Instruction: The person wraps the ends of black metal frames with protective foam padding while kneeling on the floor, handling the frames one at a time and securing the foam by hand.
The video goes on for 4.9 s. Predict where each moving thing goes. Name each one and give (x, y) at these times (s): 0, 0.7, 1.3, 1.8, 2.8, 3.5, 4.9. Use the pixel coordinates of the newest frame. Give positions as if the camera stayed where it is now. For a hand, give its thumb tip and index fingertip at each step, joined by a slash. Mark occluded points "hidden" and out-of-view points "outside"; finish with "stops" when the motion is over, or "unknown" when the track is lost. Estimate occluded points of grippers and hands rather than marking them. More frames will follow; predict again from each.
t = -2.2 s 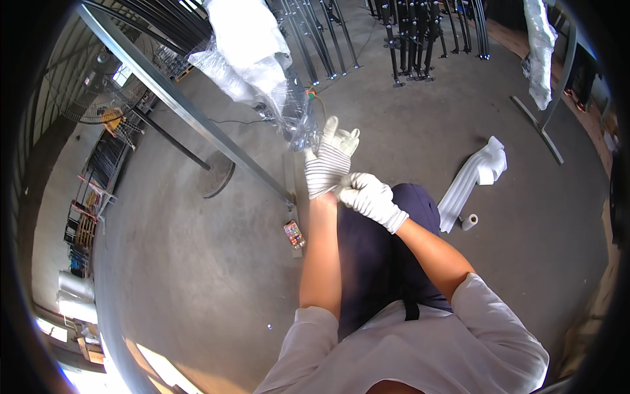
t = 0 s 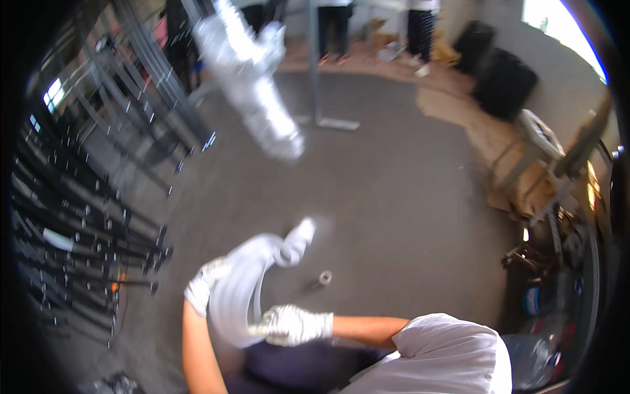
white foam strip: (241, 276) (190, 329) (164, 364) (157, 381) (189, 379) outside (251, 341)
curled white foam strip offcut: hidden hidden hidden hidden hidden (285, 280) (309, 280)
left hand: (225, 266)/(235, 262) (175, 328)/(171, 319) (166, 300)/(147, 271) (169, 288)/(168, 281) (168, 298)/(180, 297) (130, 376)/(151, 385) (226, 322)/(213, 308)
right hand: (270, 338)/(249, 330) (236, 234)/(229, 219) (167, 287)/(156, 267) (172, 296)/(170, 280) (187, 312)/(178, 294) (215, 307)/(201, 305) (243, 117)/(239, 39)

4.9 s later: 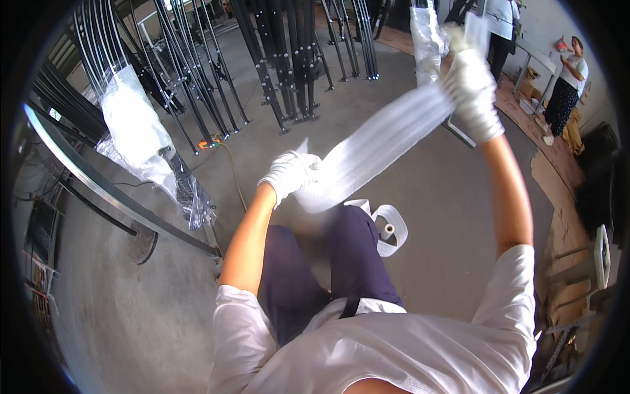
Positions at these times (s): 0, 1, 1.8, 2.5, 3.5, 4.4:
white foam strip: (379, 143) (285, 133) (292, 131) (271, 142) (274, 116) (253, 110)
bunch of black metal frames: (264, 69) (253, 64) (271, 64) (241, 69) (250, 63) (233, 74)
left hand: (323, 178)/(317, 168) (280, 112)/(257, 105) (292, 101)/(291, 88) (254, 105)/(260, 98) (252, 126)/(249, 102) (220, 111)/(214, 107)
right hand: (428, 60)/(438, 31) (286, 114)/(284, 114) (295, 118)/(295, 110) (270, 117)/(272, 115) (265, 79)/(259, 75) (256, 78)/(250, 74)

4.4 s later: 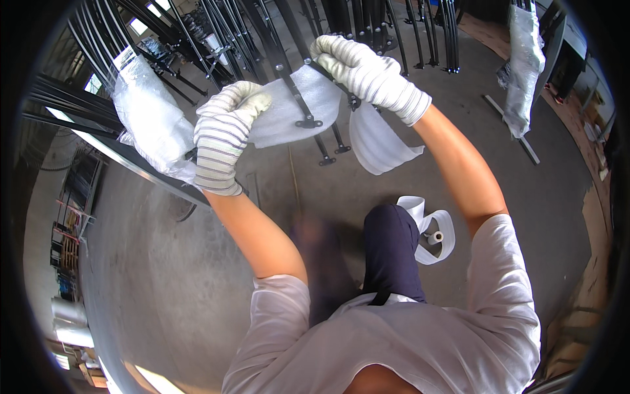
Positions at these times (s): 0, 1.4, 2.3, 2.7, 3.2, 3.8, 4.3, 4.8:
white foam strip: (310, 100) (319, 106) (340, 124) (313, 85) (316, 74) (317, 102) (327, 84) (325, 102)
bunch of black metal frames: (279, 64) (263, 64) (251, 67) (256, 50) (274, 45) (288, 43) (275, 51) (280, 53)
left hand: (268, 99)/(260, 92) (291, 68)/(291, 62) (236, 86)/(235, 71) (281, 59)/(279, 55) (306, 65)/(305, 58) (322, 64)/(325, 61) (309, 80)/(309, 74) (308, 86)/(301, 76)
right hand: (316, 59)/(309, 53) (295, 73)/(299, 64) (280, 77)/(274, 69) (332, 43)/(335, 34) (329, 56)/(350, 49) (329, 55)/(340, 64) (330, 52)/(344, 48) (331, 78)/(334, 80)

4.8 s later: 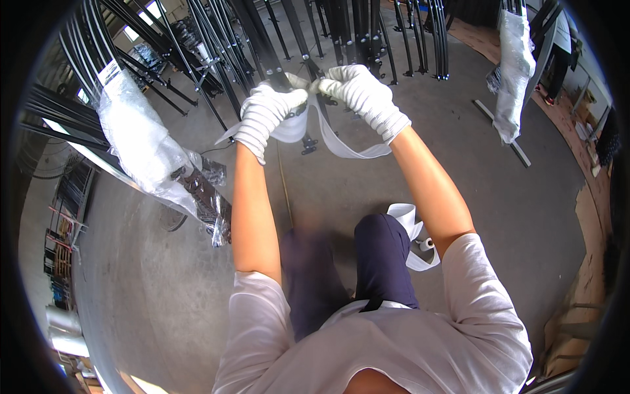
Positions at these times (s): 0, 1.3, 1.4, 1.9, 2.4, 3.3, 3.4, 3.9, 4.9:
white foam strip: (313, 113) (307, 135) (307, 136) (302, 133) (299, 89) (309, 107) (308, 109) (302, 107) (274, 114)
bunch of black metal frames: (268, 64) (271, 67) (270, 63) (274, 63) (256, 52) (268, 59) (267, 62) (270, 68) (260, 70)
left hand: (296, 97)/(289, 87) (295, 109)/(292, 101) (298, 108)/(290, 102) (285, 132)/(281, 105) (255, 80)/(247, 74) (282, 71)/(286, 60) (281, 74)/(284, 63) (266, 93)/(258, 75) (256, 84)/(243, 87)
right hand: (319, 90)/(322, 91) (331, 95)/(315, 95) (329, 101)/(312, 98) (316, 91)/(301, 84) (298, 56)/(296, 48) (289, 76)/(292, 70) (286, 80)/(278, 66) (289, 83)/(280, 75) (272, 77)/(266, 64)

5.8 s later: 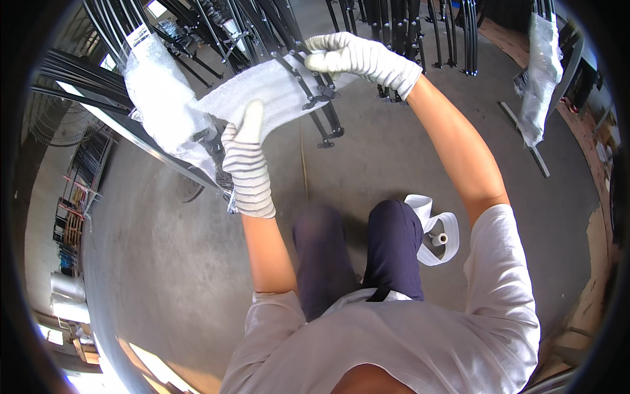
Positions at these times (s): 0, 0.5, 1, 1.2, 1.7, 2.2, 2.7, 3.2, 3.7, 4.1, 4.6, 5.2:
white foam strip: (271, 91) (252, 95) (239, 99) (244, 96) (269, 71) (299, 103) (299, 76) (300, 65) (289, 54) (291, 51) (304, 75) (305, 91)
bunch of black metal frames: (285, 49) (274, 53) (263, 64) (266, 64) (265, 42) (280, 48) (279, 61) (279, 63) (281, 62) (287, 57) (282, 61) (280, 61)
left hand: (249, 110)/(249, 101) (281, 99)/(272, 78) (269, 101)/(242, 84) (271, 97)/(240, 82) (287, 62)/(233, 65) (280, 100)/(267, 44) (280, 61)/(265, 52) (287, 35)/(230, 12) (306, 61)/(282, 41) (306, 65)/(287, 47) (301, 68)/(281, 48) (308, 68)/(279, 53)
right hand: (304, 69)/(298, 53) (272, 83)/(277, 67) (278, 84)/(275, 74) (279, 78)/(273, 59) (284, 81)/(275, 60) (295, 72)/(286, 58) (300, 77)/(289, 60) (321, 91)/(300, 80) (297, 63)/(294, 60) (305, 67)/(301, 63) (366, 99)/(364, 76) (272, 133)/(276, 118)

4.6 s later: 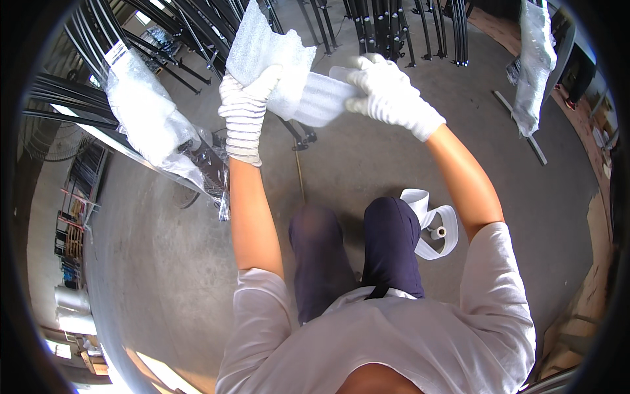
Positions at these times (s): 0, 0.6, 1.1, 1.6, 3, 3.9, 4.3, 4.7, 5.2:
white foam strip: (285, 77) (287, 92) (292, 63) (307, 55) (311, 63) (302, 67) (305, 86) (311, 75) (304, 72)
bunch of black metal frames: (261, 64) (261, 64) (276, 53) (297, 55) (300, 53) (295, 52) (299, 55) (301, 55) (293, 53)
left hand: (281, 70)/(260, 51) (289, 69)/(260, 56) (299, 79)/(284, 49) (292, 118)/(294, 61) (299, 85)/(273, 44) (286, 95)/(270, 46) (269, 87)/(271, 53) (278, 53)/(278, 43) (316, 48)/(301, 32)
right hand: (351, 96)/(348, 73) (255, 139)/(259, 123) (263, 119)/(267, 129) (321, 78)/(291, 87) (333, 31)/(337, 23) (297, 24)/(302, 14) (280, 53)/(280, 33) (281, 53)/(284, 25) (322, 10)/(291, 15)

